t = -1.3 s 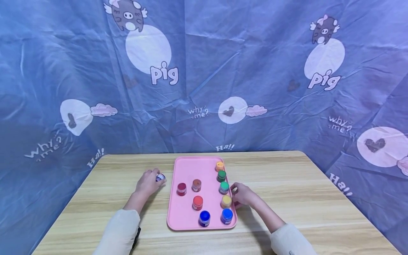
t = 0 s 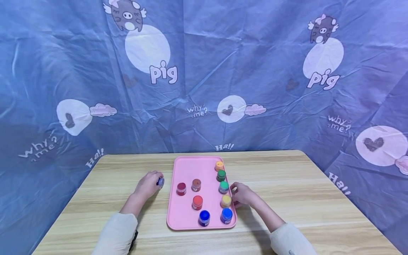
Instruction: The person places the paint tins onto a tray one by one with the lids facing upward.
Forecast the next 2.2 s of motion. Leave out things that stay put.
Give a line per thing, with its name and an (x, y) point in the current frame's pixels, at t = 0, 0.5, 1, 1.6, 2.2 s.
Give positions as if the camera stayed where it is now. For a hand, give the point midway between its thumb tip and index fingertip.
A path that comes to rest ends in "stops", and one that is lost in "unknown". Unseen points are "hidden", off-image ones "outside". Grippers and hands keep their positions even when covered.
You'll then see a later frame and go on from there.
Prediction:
purple paint tin: (160, 181) (162, 179) (170, 179) (180, 200) (183, 213)
left hand: (163, 184) (166, 181) (173, 181) (184, 203) (185, 217)

